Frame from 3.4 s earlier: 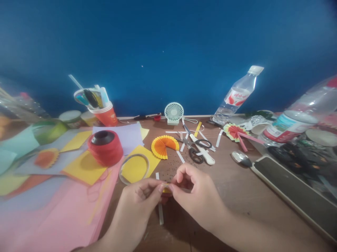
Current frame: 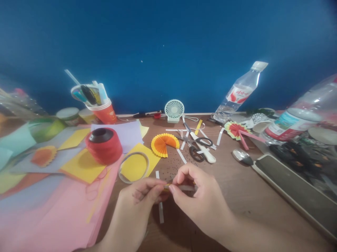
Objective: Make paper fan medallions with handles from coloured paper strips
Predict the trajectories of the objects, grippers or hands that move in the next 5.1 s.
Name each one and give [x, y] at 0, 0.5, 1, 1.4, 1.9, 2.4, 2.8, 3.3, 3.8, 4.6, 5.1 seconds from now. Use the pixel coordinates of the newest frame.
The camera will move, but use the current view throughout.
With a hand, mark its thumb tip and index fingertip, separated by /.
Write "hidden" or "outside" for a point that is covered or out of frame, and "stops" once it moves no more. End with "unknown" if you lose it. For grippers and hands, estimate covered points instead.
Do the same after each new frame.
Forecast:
yellow paper strip with white tape: [166, 187] [167, 187] [166, 187] [163, 188] [162, 188] [161, 188] [158, 182] [157, 183] [156, 185] [154, 181] [153, 181]
left hand: [165, 184]/[166, 187] [163, 184]/[165, 186] [162, 185]/[164, 188] [159, 182]/[161, 188] [156, 182]/[159, 190] [154, 181]/[157, 191] [162, 185]/[152, 163] [161, 179]/[153, 166] [161, 181]/[151, 167] [162, 178]/[153, 164] [154, 176]/[147, 164]
right hand: [177, 188]/[179, 188] [176, 188]/[180, 187] [176, 188]/[182, 189] [173, 185]/[186, 188] [175, 186]/[185, 189] [174, 185]/[184, 187] [174, 187]/[180, 188] [175, 186]/[181, 190] [173, 184]/[182, 189] [174, 188]/[176, 193] [172, 192]/[173, 193]

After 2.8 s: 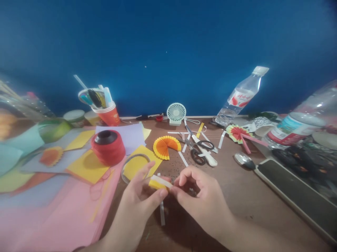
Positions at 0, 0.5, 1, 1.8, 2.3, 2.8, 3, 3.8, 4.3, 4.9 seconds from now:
yellow paper strip with white tape: [160, 184] [159, 185] [158, 187] [156, 182] [155, 183] [160, 185] [166, 195] [161, 183] stops
left hand: [164, 187]/[154, 165] [163, 181]/[155, 168] [163, 183]/[153, 169] [164, 180]/[155, 166] [156, 178]/[149, 166] [163, 187]/[157, 179] [160, 201]/[165, 208] [164, 198]/[163, 180] [167, 188]/[160, 173] [159, 189]/[160, 177]
right hand: [176, 189]/[182, 190] [177, 188]/[183, 193] [174, 186]/[184, 192] [176, 190]/[178, 195] [173, 194]/[174, 195] [179, 184]/[178, 185] [183, 181]/[179, 180] [183, 186]/[178, 187] [180, 192]/[176, 186] [180, 196]/[177, 195]

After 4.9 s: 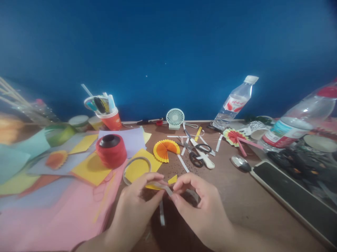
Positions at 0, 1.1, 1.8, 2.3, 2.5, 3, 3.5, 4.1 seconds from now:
left hand: [160, 190]/[160, 178] [160, 189]/[160, 183] [159, 178]/[161, 182] [158, 179]/[161, 187] [158, 179]/[159, 188] [157, 179]/[155, 191] [160, 182]/[160, 185] [158, 181]/[160, 185]
right hand: [179, 196]/[176, 194] [172, 209]/[169, 216] [177, 190]/[174, 191] [180, 185]/[179, 186] [180, 186]/[179, 188] [179, 186]/[180, 187] [176, 185]/[179, 188] [176, 189]/[177, 189]

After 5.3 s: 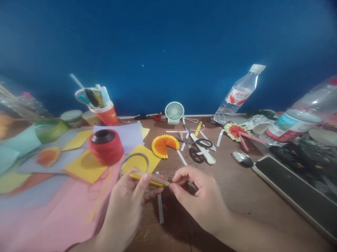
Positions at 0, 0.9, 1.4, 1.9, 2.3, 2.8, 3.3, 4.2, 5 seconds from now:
yellow paper strip with white tape: [151, 180] [153, 200] [156, 211] [172, 218] [168, 216] [171, 218] [161, 209] [161, 204] [165, 194]
left hand: [152, 175]/[153, 182] [152, 188]/[160, 192] [175, 191]/[174, 195] [167, 184]/[172, 195] [163, 184]/[162, 194] [170, 189]/[167, 194] [172, 189]/[171, 197] [171, 188]/[172, 188] [169, 187]/[167, 183]
right hand: [176, 185]/[174, 186] [178, 184]/[180, 183] [179, 188]/[173, 187] [177, 192]/[169, 193] [171, 198]/[164, 198] [176, 193]/[169, 195] [181, 185]/[177, 177] [176, 177]/[182, 172] [176, 176]/[182, 171]

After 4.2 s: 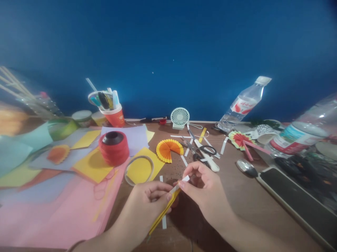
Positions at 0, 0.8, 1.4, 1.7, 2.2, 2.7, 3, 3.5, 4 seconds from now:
yellow paper strip with white tape: [165, 208] [170, 198] [172, 197] [172, 195] [173, 192] [172, 189] [173, 195] [172, 181] [170, 176]
left hand: [175, 192]/[177, 193] [174, 191]/[171, 187] [175, 191]/[173, 187] [174, 191]/[172, 186] [172, 189]/[174, 184] [171, 188]/[172, 183] [174, 191]/[175, 186] [163, 179]/[159, 174] [158, 177]/[156, 173]
right hand: [181, 182]/[187, 177] [181, 181]/[187, 177] [180, 179]/[188, 176] [181, 178]/[189, 176] [183, 180]/[190, 177] [188, 168]/[192, 160] [176, 185]/[181, 171] [186, 170]/[192, 159] [185, 169]/[190, 156]

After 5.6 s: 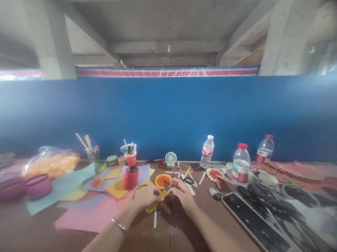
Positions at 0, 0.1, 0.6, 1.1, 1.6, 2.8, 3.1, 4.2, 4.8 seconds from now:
yellow paper strip with white tape: [157, 202] [157, 203] [162, 200] [166, 197] [157, 203] [152, 196] [161, 199] [167, 204] [167, 191]
left hand: [165, 200]/[163, 203] [165, 202]/[165, 202] [166, 199]/[163, 205] [165, 201]/[164, 203] [165, 194]/[166, 197] [159, 182]/[161, 183] [166, 189]/[165, 187] [165, 191]/[163, 185] [167, 189]/[168, 191]
right hand: [172, 189]/[170, 183] [170, 193]/[170, 192] [168, 199]/[167, 199] [168, 200]/[168, 201] [170, 191]/[171, 195] [169, 196]/[171, 200] [163, 195]/[165, 196] [167, 191]/[167, 194] [169, 191]/[168, 193]

